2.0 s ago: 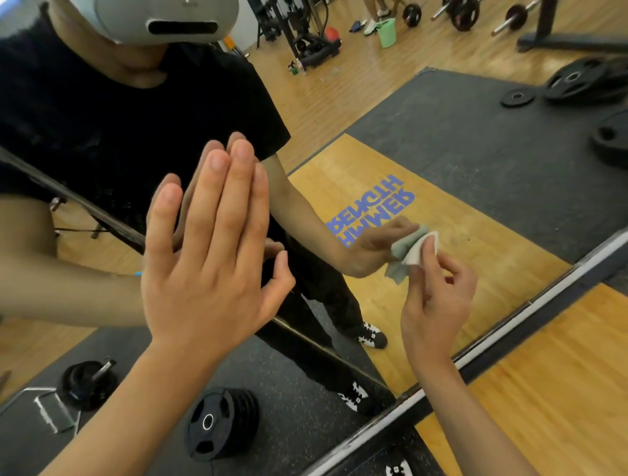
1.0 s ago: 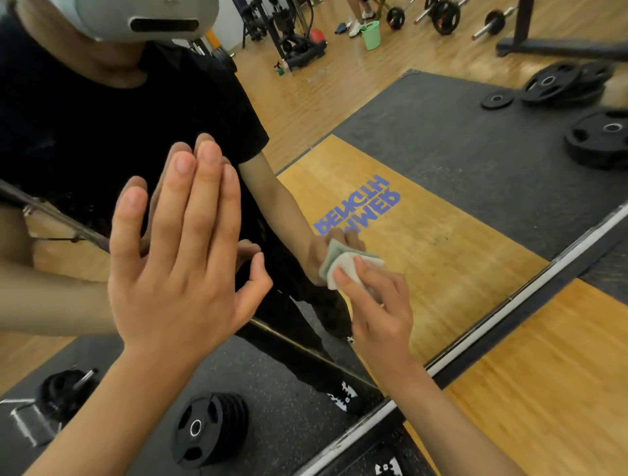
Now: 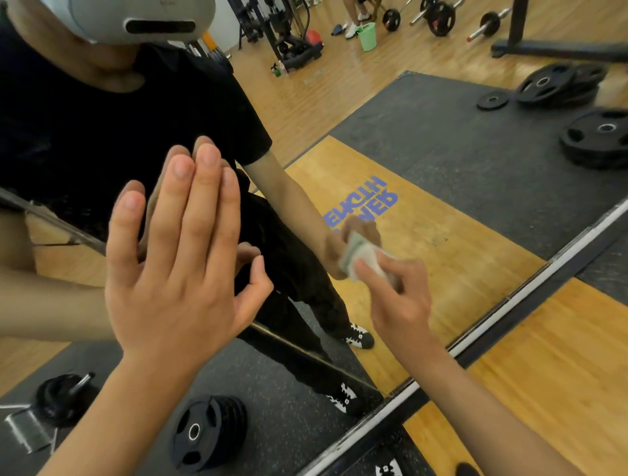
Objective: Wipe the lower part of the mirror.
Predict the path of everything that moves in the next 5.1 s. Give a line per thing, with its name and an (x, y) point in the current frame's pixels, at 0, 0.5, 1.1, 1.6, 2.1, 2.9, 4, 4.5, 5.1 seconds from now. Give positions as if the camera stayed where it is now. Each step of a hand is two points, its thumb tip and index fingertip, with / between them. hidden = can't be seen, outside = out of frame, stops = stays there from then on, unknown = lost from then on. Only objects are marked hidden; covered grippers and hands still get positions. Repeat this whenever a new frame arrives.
crumpled white wipe: (365, 261) (356, 220) (359, 206) (354, 219) (315, 183) (334, 249) (349, 221) (374, 240) (292, 215)
left hand: (247, 244)/(211, 169) (247, 243)/(211, 168) (248, 242)/(213, 168) (245, 241)/(213, 167) (241, 237)/(201, 161) (234, 230)/(197, 157) stops
right hand: (340, 275)/(343, 262) (365, 226)/(356, 215) (370, 216)/(361, 204) (355, 221)/(351, 209) (331, 188)/(320, 167) (344, 250)/(328, 243) (359, 220)/(346, 226) (385, 235)/(377, 243) (307, 217)/(291, 220)

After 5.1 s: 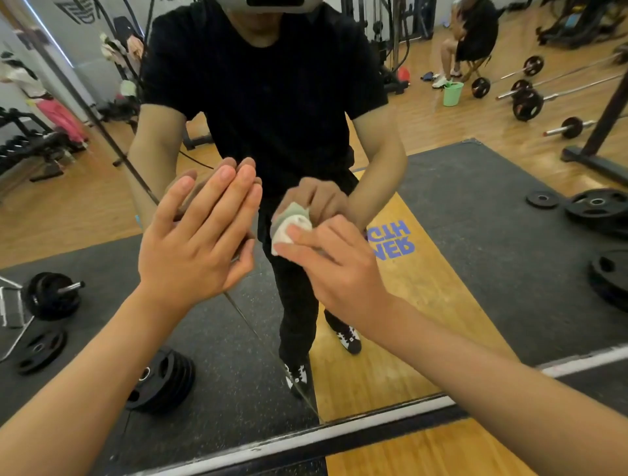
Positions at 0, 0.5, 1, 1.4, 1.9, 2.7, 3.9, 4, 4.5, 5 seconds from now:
crumpled white wipe: (290, 232) (365, 165) (369, 231) (375, 295) (387, 287) (355, 234) (445, 273) (446, 287) (458, 282) (467, 255)
left hand: (243, 223)/(241, 169) (242, 223)/(241, 169) (243, 223)/(240, 169) (244, 225)/(243, 171) (245, 226)/(243, 171) (337, 236)/(344, 166) (373, 239)/(392, 190) stops
right hand: (300, 238)/(288, 235) (380, 171)/(366, 166) (389, 226)/(374, 221) (373, 300)/(377, 290) (393, 288)/(388, 286) (360, 237)/(347, 226) (453, 266)/(444, 263) (449, 280)/(445, 281) (458, 273)/(459, 268) (471, 252)/(473, 243)

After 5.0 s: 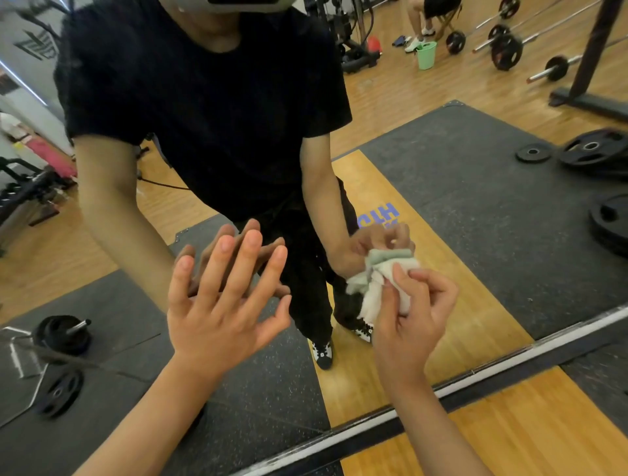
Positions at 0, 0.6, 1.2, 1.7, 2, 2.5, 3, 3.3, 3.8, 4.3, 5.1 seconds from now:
crumpled white wipe: (389, 281) (389, 278) (400, 311) (389, 262) (371, 246) (393, 250) (377, 240) (428, 296) (429, 316) (459, 290) (475, 239)
left hand: (280, 283)/(269, 239) (276, 286)/(268, 240) (286, 294)/(273, 245) (283, 294)/(271, 245) (284, 295)/(271, 243) (284, 294)/(272, 244) (282, 293)/(271, 244) (284, 294)/(272, 244) (284, 293)/(270, 244) (290, 288)/(277, 238) (365, 249)/(362, 191)
right hand: (393, 277)/(394, 265) (390, 281)/(389, 270) (401, 311)/(409, 301) (377, 288)/(393, 265) (358, 276)/(375, 253) (375, 277)/(391, 251) (366, 272)/(376, 241) (425, 303)/(447, 291) (433, 319)/(453, 307) (452, 302)/(472, 283) (465, 257)/(482, 236)

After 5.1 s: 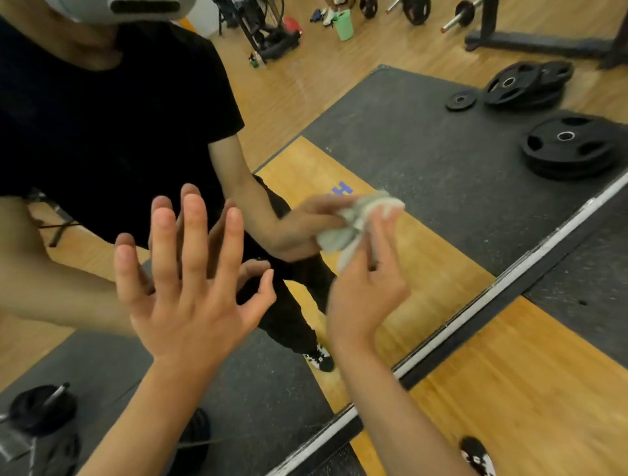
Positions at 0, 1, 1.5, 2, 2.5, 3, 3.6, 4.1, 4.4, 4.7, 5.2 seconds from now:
crumpled white wipe: (370, 218) (429, 217) (435, 231) (421, 214) (402, 188) (434, 156) (478, 175) (464, 127) (459, 140) outside (486, 82)
left hand: (257, 261)/(214, 208) (255, 261)/(217, 209) (257, 262)/(218, 210) (256, 260)/(218, 211) (256, 261)/(219, 210) (270, 267)/(254, 210) (397, 173)/(375, 96) (384, 173)/(381, 97) (381, 175)/(381, 100) (384, 174)/(382, 99) (379, 175)/(376, 103)
right hand: (365, 239)/(375, 213) (433, 221)/(451, 199) (443, 229)/(461, 211) (415, 241)/(434, 197) (404, 219)/(411, 178) (420, 179)/(447, 145) (471, 189)/(487, 160) (463, 146)/(466, 117) (464, 147)/(456, 128) (468, 3)/outside (483, 105)/(497, 67)

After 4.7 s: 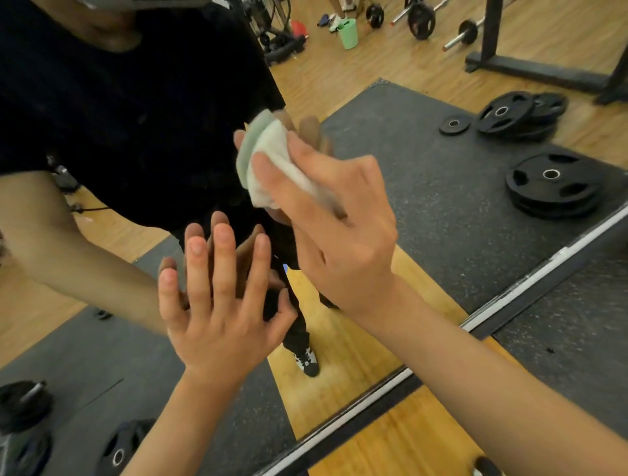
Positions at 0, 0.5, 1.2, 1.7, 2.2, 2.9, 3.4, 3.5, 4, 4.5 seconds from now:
crumpled white wipe: (272, 163) (368, 207) (391, 202) (335, 183) (356, 159) (328, 247) (325, 199) (294, 235) (445, 207) (442, 209)
left hand: (276, 279)/(247, 230) (272, 278)/(244, 230) (276, 274)/(249, 227) (273, 276)/(248, 226) (274, 275)/(249, 226) (274, 276)/(246, 227) (273, 276)/(243, 226) (276, 276)/(247, 227) (271, 277)/(248, 229) (296, 291)/(272, 233)
right hand: (302, 172)/(281, 151) (367, 228)/(376, 197) (397, 220)/(396, 194) (362, 201)/(356, 171) (361, 185)/(366, 141) (333, 255)/(324, 232) (335, 210)/(333, 178) (305, 239)/(297, 218) (448, 204)/(464, 186) (439, 221)/(446, 199)

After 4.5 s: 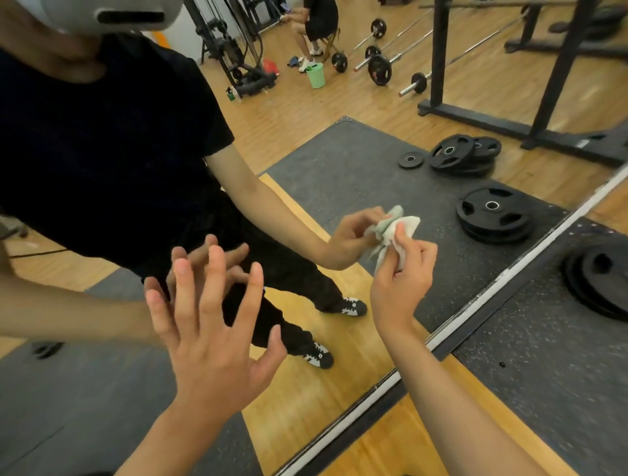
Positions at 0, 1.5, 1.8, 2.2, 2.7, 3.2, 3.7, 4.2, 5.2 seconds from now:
crumpled white wipe: (396, 236) (410, 170) (442, 220) (457, 219) (455, 204) (449, 190) (449, 176) (435, 145) (441, 111)
left hand: (270, 310)/(250, 256) (356, 222)/(344, 166) (354, 223)/(343, 167) (353, 223)/(344, 166) (354, 222)/(347, 164) (352, 224)/(342, 168) (352, 222)/(345, 166) stops
right hand: (395, 246)/(400, 227) (417, 182)/(416, 162) (442, 224)/(444, 214) (455, 223)/(460, 208) (455, 211)/(454, 198) (453, 195)/(446, 183) (448, 183)/(444, 173) (442, 146)/(426, 145) (451, 120)/(441, 101)

